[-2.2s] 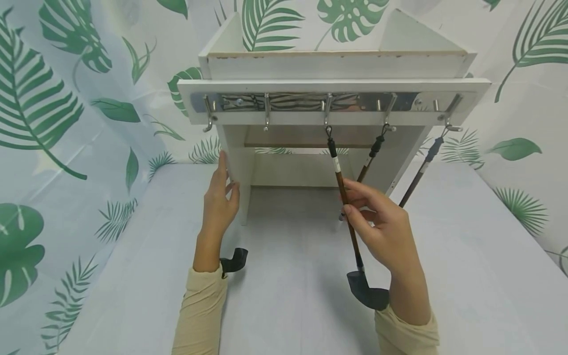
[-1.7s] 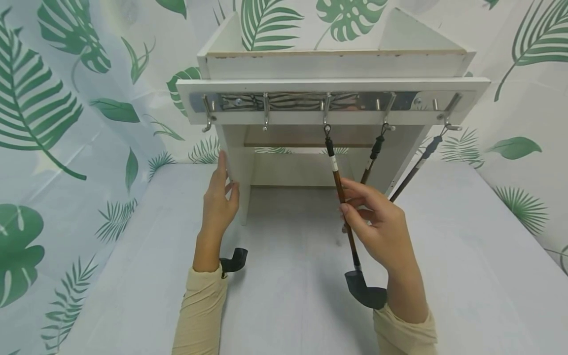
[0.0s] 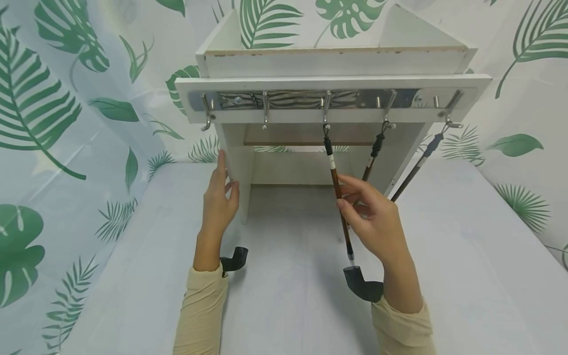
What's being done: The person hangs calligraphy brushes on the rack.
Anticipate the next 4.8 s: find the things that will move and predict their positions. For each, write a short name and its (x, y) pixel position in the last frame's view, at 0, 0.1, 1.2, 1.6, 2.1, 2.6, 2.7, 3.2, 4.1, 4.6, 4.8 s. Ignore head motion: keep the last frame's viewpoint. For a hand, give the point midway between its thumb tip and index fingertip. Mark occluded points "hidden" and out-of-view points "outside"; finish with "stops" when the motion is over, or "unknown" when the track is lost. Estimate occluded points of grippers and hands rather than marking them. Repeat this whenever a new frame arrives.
reddish-brown calligraphy brush: (340, 198) (339, 198) (319, 182) stops
left hand: (240, 167) (240, 167) (240, 167) (240, 167) (239, 168) (239, 167) (239, 167) (238, 168) (215, 212) (217, 225) (220, 230)
right hand: (348, 191) (348, 191) (352, 188) (425, 170) (436, 168) (408, 168) (406, 169) stops

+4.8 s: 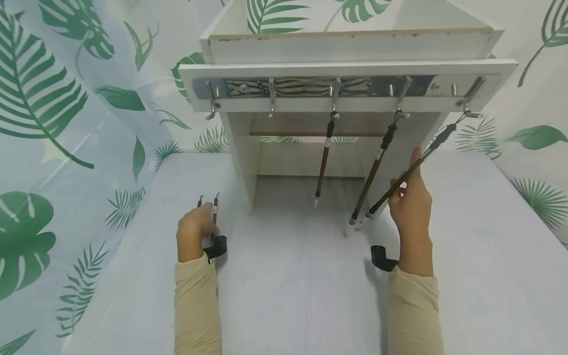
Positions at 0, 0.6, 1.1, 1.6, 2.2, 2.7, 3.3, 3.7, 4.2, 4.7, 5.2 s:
dark brown calligraphy brush: (213, 235) (211, 224) (201, 211) (198, 199) (201, 194) (210, 190) (211, 188) (213, 188) (218, 178) (216, 174) (224, 172)
black calligraphy brush: (199, 205) (152, 284) stops
left hand: (226, 221) (223, 202) (216, 178) (209, 171) (214, 170) (223, 168) (226, 167) (227, 165) (231, 161) (229, 161) (217, 163)

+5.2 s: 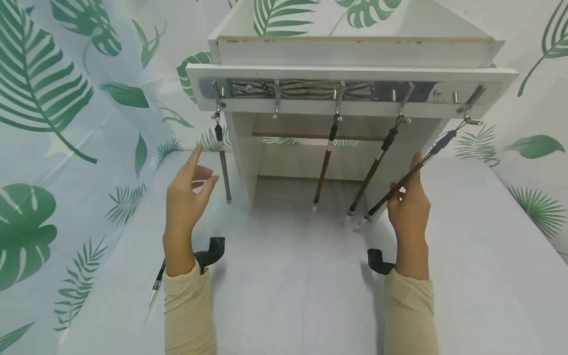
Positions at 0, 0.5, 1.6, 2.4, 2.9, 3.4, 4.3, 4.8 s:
black calligraphy brush: (162, 268) (162, 268) (183, 238) (190, 209) (195, 197) (198, 183) (218, 180) (256, 185)
left hand: (220, 162) (194, 200) (195, 221) (202, 186) (209, 175) (210, 166) (239, 168) (273, 177)

